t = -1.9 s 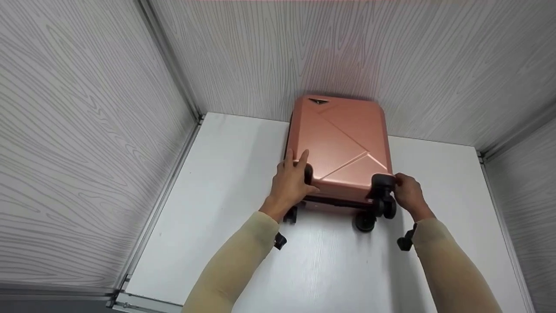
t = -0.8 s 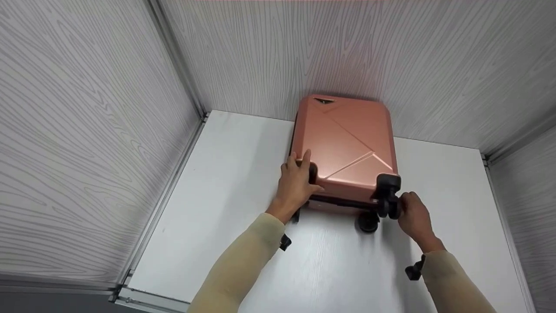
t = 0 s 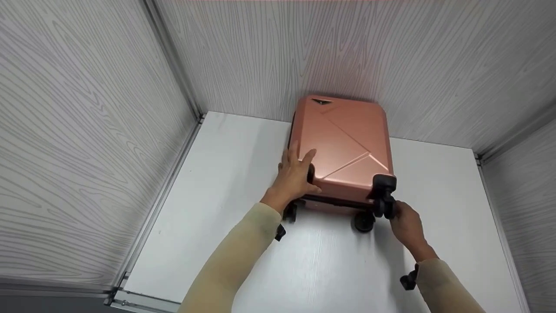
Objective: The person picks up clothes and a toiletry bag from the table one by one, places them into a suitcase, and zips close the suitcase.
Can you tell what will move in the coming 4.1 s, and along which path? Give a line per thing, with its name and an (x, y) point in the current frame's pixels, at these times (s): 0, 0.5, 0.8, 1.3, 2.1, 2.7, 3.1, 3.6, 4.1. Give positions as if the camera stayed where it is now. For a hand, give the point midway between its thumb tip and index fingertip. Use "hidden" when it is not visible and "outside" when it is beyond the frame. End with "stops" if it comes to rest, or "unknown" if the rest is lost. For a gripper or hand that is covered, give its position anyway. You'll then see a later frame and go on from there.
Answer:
small metal suitcase zipper pull: hidden hidden hidden hidden hidden (359, 209) (357, 208) (352, 207) (346, 206)
right hand: (386, 207) (383, 201) (381, 200) (374, 201) (371, 202) (357, 207) (354, 208) (351, 208) (344, 207)

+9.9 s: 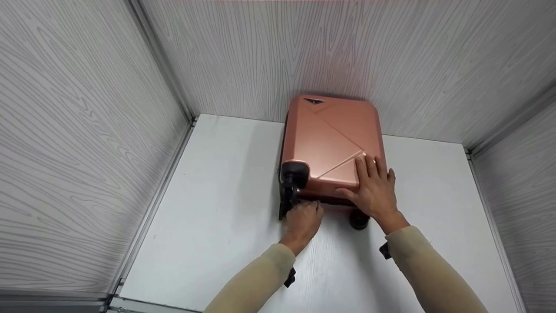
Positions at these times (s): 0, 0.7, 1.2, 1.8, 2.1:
small metal suitcase zipper pull: (319, 203) (303, 201) (297, 201) hidden hidden
left hand: (314, 205) (297, 202) (289, 202) (273, 198) unknown

